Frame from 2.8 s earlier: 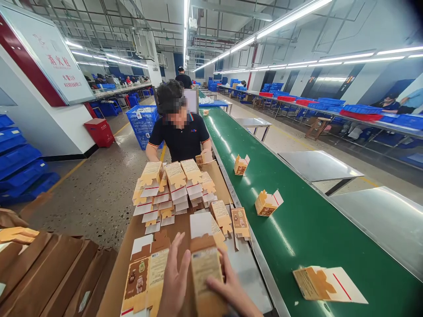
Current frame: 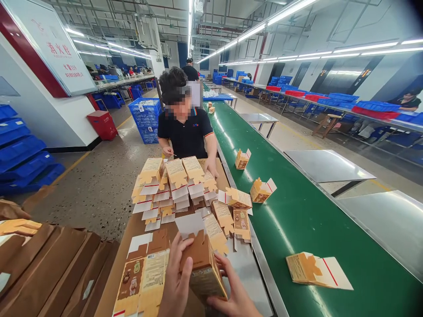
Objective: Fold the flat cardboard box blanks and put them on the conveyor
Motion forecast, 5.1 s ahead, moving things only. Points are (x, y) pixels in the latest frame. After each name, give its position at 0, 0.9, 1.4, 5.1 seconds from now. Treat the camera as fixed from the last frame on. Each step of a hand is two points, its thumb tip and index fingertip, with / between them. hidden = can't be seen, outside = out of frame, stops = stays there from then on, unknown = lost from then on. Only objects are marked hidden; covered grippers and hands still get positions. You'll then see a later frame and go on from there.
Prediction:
brown and yellow cardboard box: (202, 264) (209, 287) (207, 282) (225, 190)
brown and yellow cardboard box: (143, 280) (143, 280) (143, 280) (203, 272)
left hand: (190, 255)/(194, 243) (201, 285)/(200, 271) (196, 288)/(191, 265) (186, 287)/(189, 261)
right hand: (210, 302)/(212, 254) outside/(207, 292) outside/(211, 267) (219, 282)/(209, 268)

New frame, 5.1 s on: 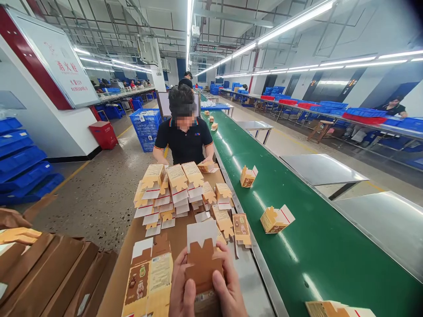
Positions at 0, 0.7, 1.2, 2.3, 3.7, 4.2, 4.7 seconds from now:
brown and yellow cardboard box: (204, 264) (220, 243) (222, 192) (223, 193) hidden hidden hidden
brown and yellow cardboard box: (149, 280) (149, 277) (145, 277) (208, 278) (224, 190) (230, 195) (230, 195)
brown and yellow cardboard box: hidden hidden hidden (149, 286) (145, 279) (206, 258) (208, 262)
left hand: (188, 277)/(191, 256) (159, 256)/(156, 250) (134, 272)/(126, 283) (202, 296)/(205, 273) (134, 278)/(114, 289) (202, 283)/(192, 247) (196, 274)/(202, 265)
right hand: (218, 272)/(209, 262) (224, 243)/(224, 239) (216, 208)/(219, 202) unknown

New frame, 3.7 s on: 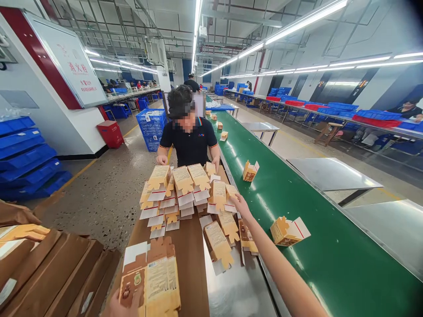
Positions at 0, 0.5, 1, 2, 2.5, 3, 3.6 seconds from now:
brown and yellow cardboard box: (231, 195) (239, 201) stops
brown and yellow cardboard box: (149, 284) (216, 269) (216, 272) (226, 215) (227, 223) stops
brown and yellow cardboard box: hidden (155, 287) (155, 287) (155, 284) (171, 281) (222, 283) (211, 285)
left hand: (138, 282)/(119, 292) (212, 297)/(199, 254) (206, 287)/(210, 276) (150, 272)/(133, 277) (155, 273)/(152, 270) (218, 310)/(198, 264) (197, 288)/(199, 275)
right hand: (232, 194)/(233, 192) (222, 272)/(212, 243) (227, 289)/(216, 264) (230, 208)/(229, 206) (212, 252)/(213, 238) (238, 293)/(232, 244) (219, 287)/(214, 283)

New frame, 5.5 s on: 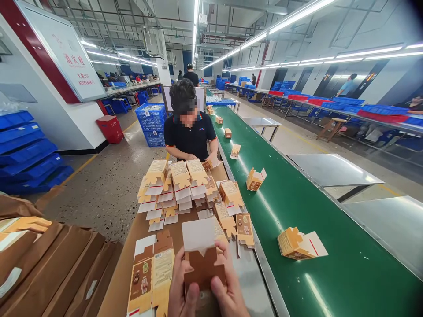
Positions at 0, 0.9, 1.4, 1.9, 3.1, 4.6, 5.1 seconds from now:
brown and yellow cardboard box: (204, 267) (232, 221) (219, 186) (231, 193) (231, 193) hidden hidden
brown and yellow cardboard box: (152, 276) (153, 268) (171, 266) (192, 262) (204, 272) (243, 231) (243, 231)
brown and yellow cardboard box: hidden hidden hidden (153, 268) (153, 268) hidden (203, 249)
left hand: (197, 280)/(202, 261) (161, 252)/(158, 249) unknown
right hand: (216, 279)/(204, 263) (236, 216)/(235, 216) (223, 182)/(224, 179) (206, 262)/(199, 250) (207, 281)/(205, 275) (235, 189)/(236, 187) (216, 258)/(209, 238)

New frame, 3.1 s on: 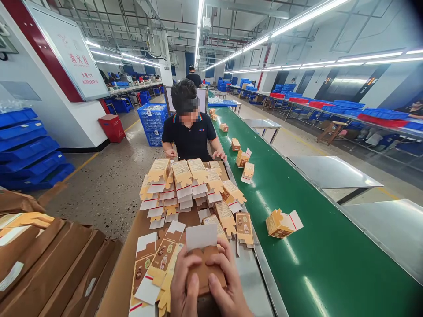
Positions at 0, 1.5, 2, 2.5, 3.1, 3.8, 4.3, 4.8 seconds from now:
brown and yellow cardboard box: (205, 267) (243, 230) stops
brown and yellow cardboard box: (165, 260) hidden (205, 242) (217, 255) (220, 270) (230, 179) (225, 169) (225, 169)
brown and yellow cardboard box: hidden hidden (155, 267) (155, 267) (155, 267) (156, 264) (176, 259) (208, 254)
right hand: (209, 274)/(206, 269) (236, 189)/(237, 187) (217, 253)/(210, 235) (226, 258)/(214, 239) (220, 259)/(212, 272) (235, 180)/(234, 179) (214, 231)/(216, 216) (222, 271)/(212, 239)

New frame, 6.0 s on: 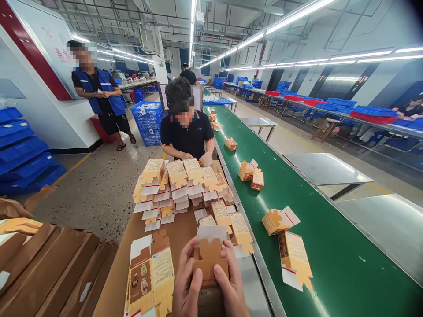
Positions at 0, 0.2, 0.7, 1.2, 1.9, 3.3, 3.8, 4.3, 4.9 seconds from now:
brown and yellow cardboard box: (210, 262) (207, 262) (207, 273) (207, 222) (208, 238) (223, 185) stops
brown and yellow cardboard box: (151, 276) (151, 276) (151, 276) (151, 276) (151, 276) (144, 272) (202, 265) stops
left hand: (199, 266)/(204, 259) (195, 262)/(200, 254) (187, 257)/(188, 244) (198, 259)/(192, 232) (198, 261)/(182, 222) (131, 261)/(129, 266) (204, 294)/(192, 243) (192, 275)/(199, 258) (185, 253)/(188, 239)
right hand: (217, 265)/(213, 259) (216, 262)/(214, 253) (214, 290)/(218, 244) (208, 237)/(212, 211) (218, 252)/(217, 220) (229, 202)/(231, 198) (217, 274)/(210, 233) (214, 274)/(205, 255) (210, 308)/(213, 247)

